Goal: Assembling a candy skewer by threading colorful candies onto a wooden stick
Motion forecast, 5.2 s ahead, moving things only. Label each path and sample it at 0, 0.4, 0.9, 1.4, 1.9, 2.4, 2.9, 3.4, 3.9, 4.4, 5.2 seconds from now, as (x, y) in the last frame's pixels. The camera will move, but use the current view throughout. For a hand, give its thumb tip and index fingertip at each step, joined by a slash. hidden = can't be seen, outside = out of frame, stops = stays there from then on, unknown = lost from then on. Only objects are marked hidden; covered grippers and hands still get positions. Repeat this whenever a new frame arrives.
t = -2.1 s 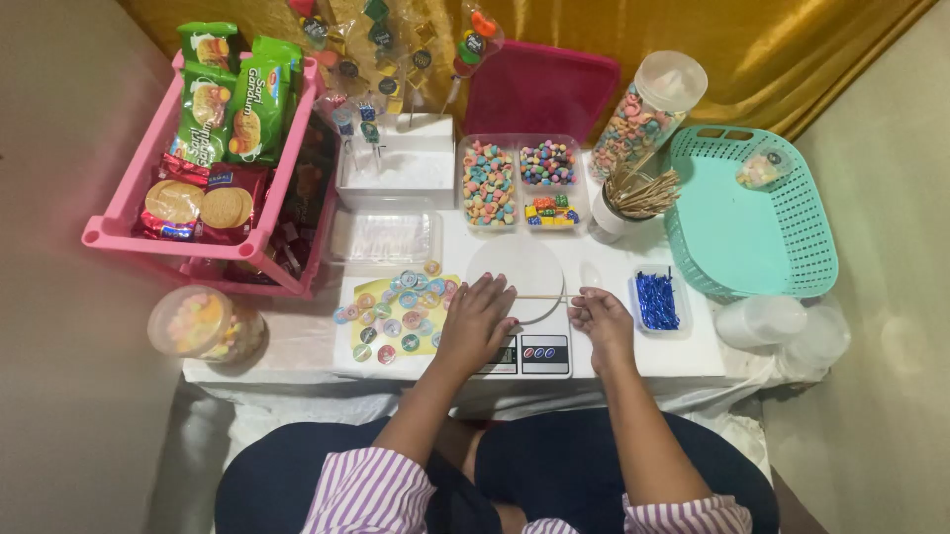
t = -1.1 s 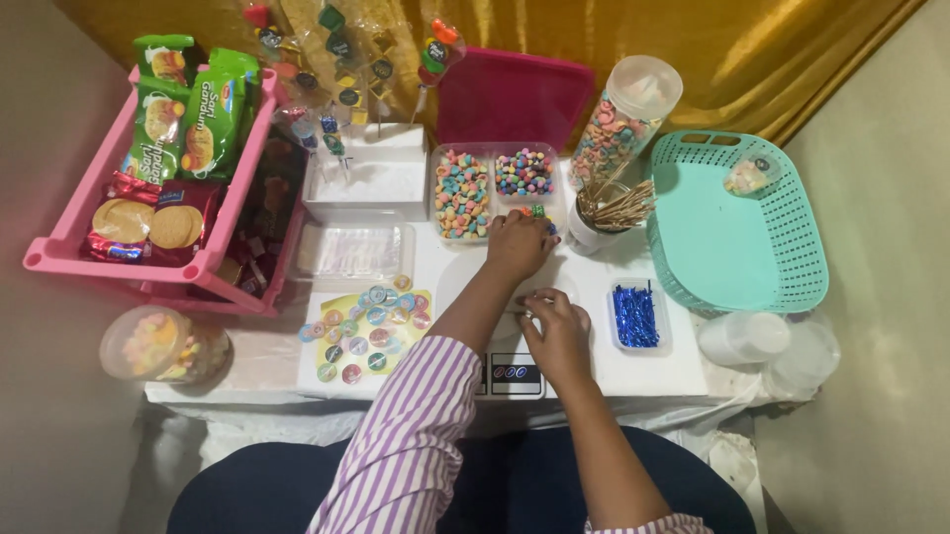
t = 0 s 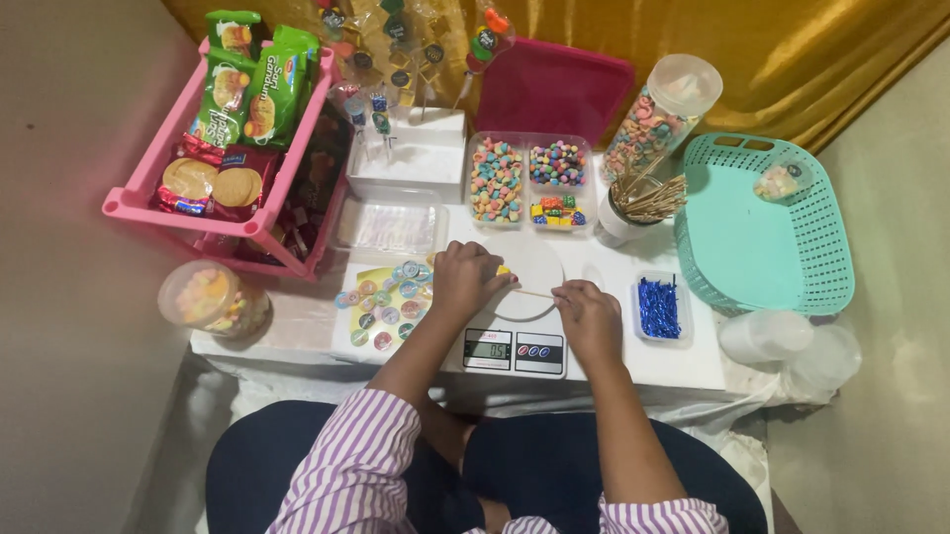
left hand: (510, 277)/(499, 265) (497, 280)/(502, 264) (502, 284)/(504, 271) (499, 283)/(503, 270) (501, 283)/(504, 271) (507, 290)/(511, 276) (514, 292)/(513, 266) (513, 290)/(512, 276) (529, 250)/(530, 234) (559, 204)/(556, 205) (510, 246)/(513, 242)
right hand: (557, 300)/(555, 293) (569, 298)/(564, 292) (584, 293)/(578, 290) (581, 294)/(575, 291) (574, 294)/(569, 291) (558, 292)/(552, 289) stops

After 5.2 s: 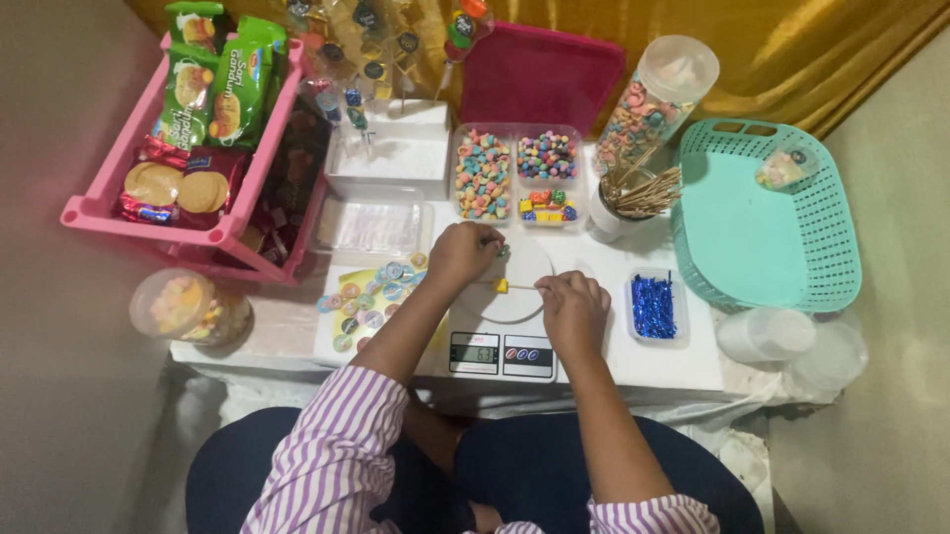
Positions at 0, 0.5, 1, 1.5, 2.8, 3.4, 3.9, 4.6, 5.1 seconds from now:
green cube candy: (502, 251) (473, 271) (476, 271) (480, 278) (488, 283) hidden hidden hidden (486, 279)
left hand: (496, 247)/(500, 243) (467, 280)/(476, 264) (470, 280)/(478, 264) (474, 285)/(480, 270) (500, 259)/(498, 245) (531, 204)/(528, 209) (544, 198)/(539, 191) (555, 209)/(559, 180) (518, 240)/(515, 227)

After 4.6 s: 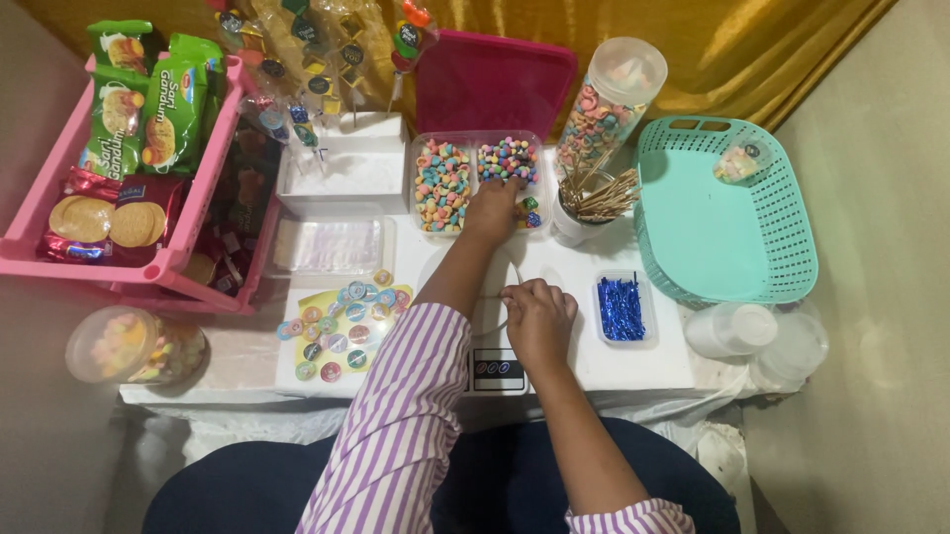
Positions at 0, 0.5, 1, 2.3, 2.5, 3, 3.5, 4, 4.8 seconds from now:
orange cube candy: hidden (471, 248) (439, 272) (438, 287) stops
left hand: (518, 216)/(520, 186) (480, 250)/(476, 238) (440, 276)/(429, 263) (439, 297)/(439, 283) stops
right hand: (511, 303)/(504, 299) (513, 302)/(505, 298) (510, 304)/(504, 300) (520, 304)/(512, 298) (521, 304)/(511, 298) (516, 303)/(509, 298) (515, 301)/(507, 297) (530, 294)/(528, 293) (519, 297)/(521, 294)

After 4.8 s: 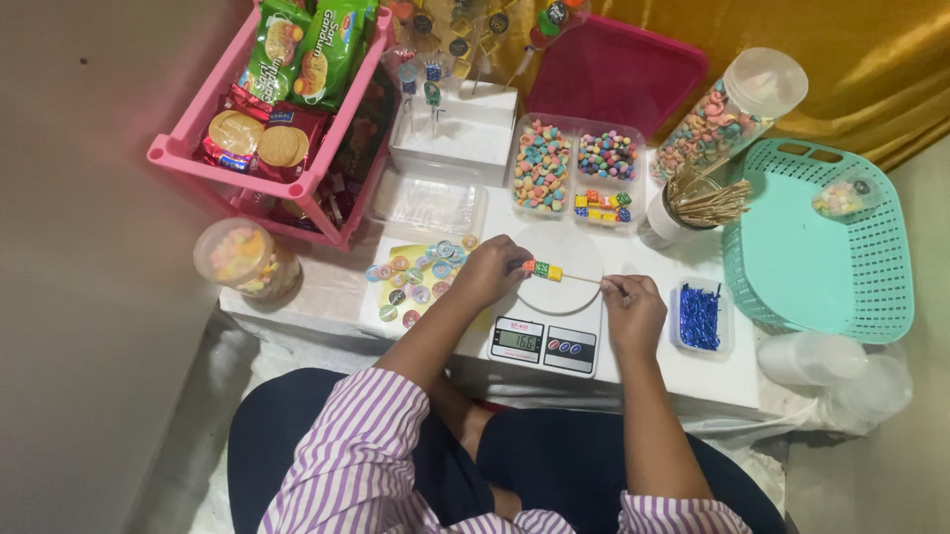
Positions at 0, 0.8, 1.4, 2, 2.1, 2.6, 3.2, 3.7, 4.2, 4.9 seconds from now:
left hand: (525, 276)/(529, 260) (525, 275)/(529, 260) (525, 282)/(527, 237) (533, 283)/(531, 265) (532, 283)/(530, 265) (566, 291)/(564, 265) (545, 288)/(542, 248) (530, 280)/(532, 263) (522, 291)/(523, 251) (513, 335)/(509, 284)
right hand: (605, 284)/(608, 282) (602, 284)/(603, 278) (599, 283)/(599, 278) (604, 281)/(605, 277) (606, 282)/(607, 278) (604, 282)/(604, 278) (605, 282)/(605, 277) (606, 280)/(605, 277) (609, 286)/(610, 272) (553, 353)/(605, 298)

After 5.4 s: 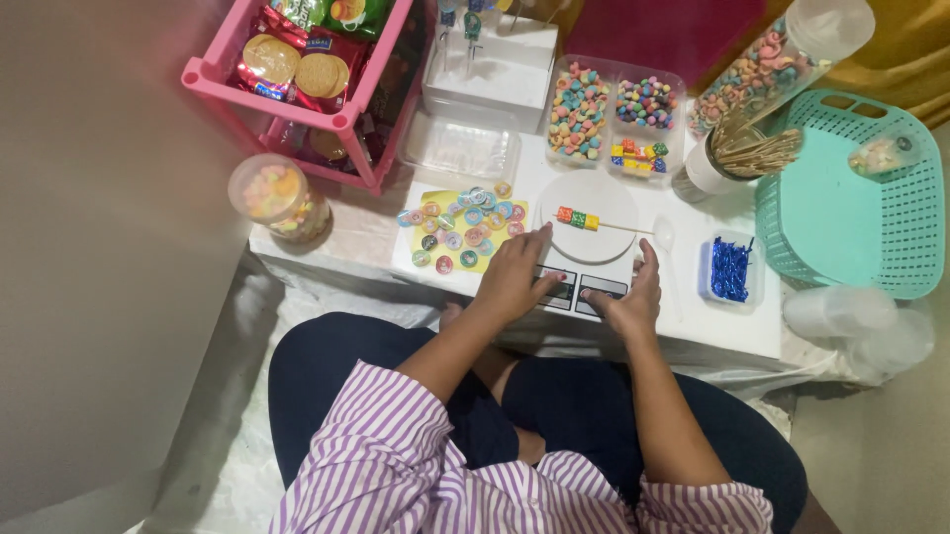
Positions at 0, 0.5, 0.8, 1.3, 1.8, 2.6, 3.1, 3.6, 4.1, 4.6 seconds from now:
small clear plastic bag: hidden hidden hidden (492, 147) (582, 235) (587, 236) (593, 233) (591, 233) (586, 229) (541, 223)
left hand: (561, 276)/(547, 226) (517, 173)/(508, 151) (489, 171)/(482, 145) (497, 144)/(494, 139) (581, 218)/(584, 215) (562, 212)/(557, 205) (566, 218)/(561, 210) (550, 207)/(553, 215) (551, 203)/(550, 190) (560, 220)/(554, 225)
right hand: (588, 296)/(644, 241) (621, 290)/(652, 248) (622, 287)/(650, 248) (620, 284)/(655, 249) (614, 256)/(634, 222) (619, 254)/(623, 237) (631, 248)/(628, 242) (639, 241)/(626, 250) (638, 244)/(632, 241) (628, 237)/(636, 213)

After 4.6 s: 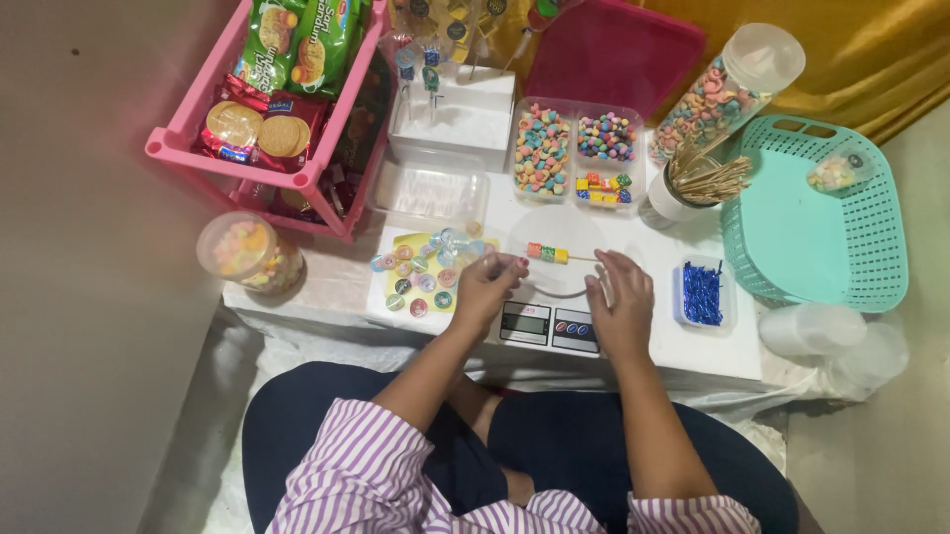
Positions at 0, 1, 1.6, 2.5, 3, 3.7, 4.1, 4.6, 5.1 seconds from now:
orange cube candy: (534, 249) (553, 233) (540, 240) hidden hidden hidden (534, 256) stops
small clear plastic bag: (506, 264) (474, 242) (474, 242) (536, 243) (538, 239) (537, 245) (530, 251) stops
left hand: (524, 261)/(520, 265) (497, 239)/(498, 237) (496, 240)/(497, 237) (559, 258)/(555, 253) (552, 248)/(559, 250) (551, 253)/(556, 254) (501, 238)/(510, 235) (515, 249)/(523, 246) (512, 249)/(518, 247)
right hand: (591, 273)/(597, 249) (611, 277)/(611, 273) (600, 280)/(596, 279) (566, 285)/(570, 266) (559, 279)/(561, 268) (569, 262)/(575, 263) (575, 276)/(577, 264) stops

